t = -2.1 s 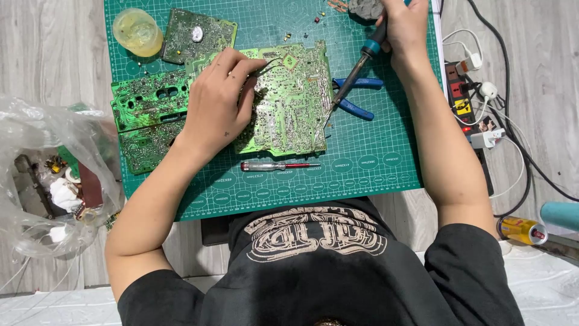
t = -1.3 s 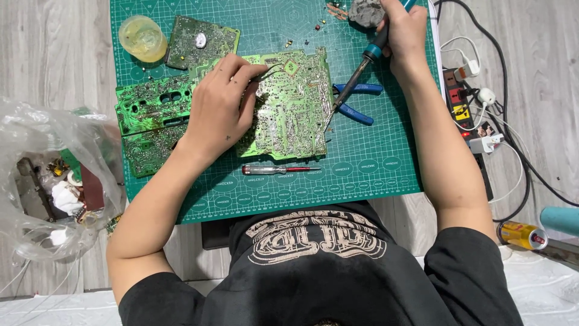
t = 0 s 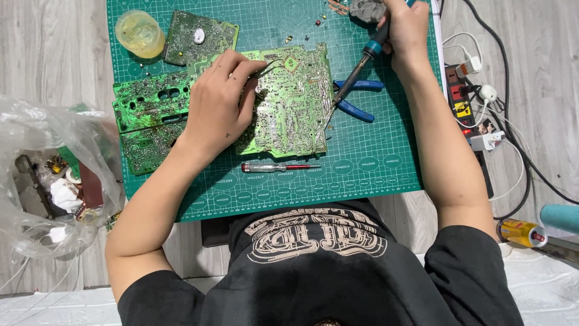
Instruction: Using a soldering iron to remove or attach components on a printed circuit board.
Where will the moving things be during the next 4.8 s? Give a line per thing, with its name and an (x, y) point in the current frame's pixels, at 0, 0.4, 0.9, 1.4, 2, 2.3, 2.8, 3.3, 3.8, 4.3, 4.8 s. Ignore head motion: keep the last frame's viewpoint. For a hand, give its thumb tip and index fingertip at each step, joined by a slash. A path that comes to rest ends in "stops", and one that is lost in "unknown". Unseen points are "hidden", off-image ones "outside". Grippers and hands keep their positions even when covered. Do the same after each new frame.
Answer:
teal soldering iron: (372, 49) (374, 48) (374, 47) (374, 46) (377, 44) stops
right hand: outside/(382, 24) outside/(384, 19) outside/(385, 14) outside/(386, 11) outside/(390, 13) outside/(394, 9) outside/(394, 8) outside/(395, 7) outside/(396, 11) outside/(392, 17) outside/(397, 14)

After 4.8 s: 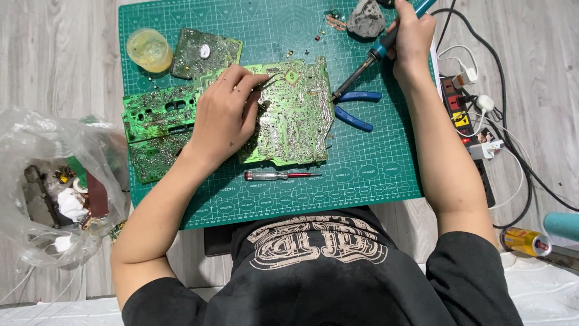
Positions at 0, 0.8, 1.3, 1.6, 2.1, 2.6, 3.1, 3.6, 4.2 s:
right hand: (403, 1)/(393, 28) outside/(395, 26) outside/(399, 27) outside/(402, 26) outside/(399, 26) outside/(398, 28) outside/(402, 21) stops

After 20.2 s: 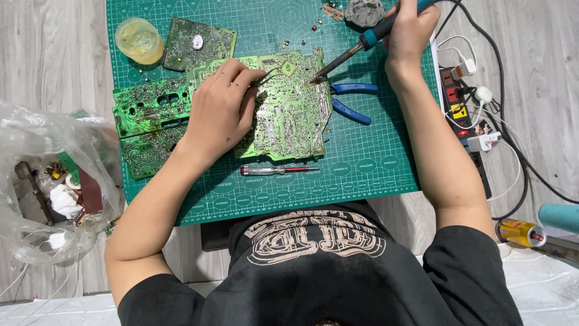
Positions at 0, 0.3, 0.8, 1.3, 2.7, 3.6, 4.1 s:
teal soldering iron: (368, 39) (366, 39) (375, 37) (367, 39) (368, 38) (352, 57) (356, 58)
right hand: outside/(392, 17) outside/(389, 17) outside/(397, 17) outside/(391, 14) outside/(391, 17) (369, 17)/(369, 34) (366, 30)/(372, 39)

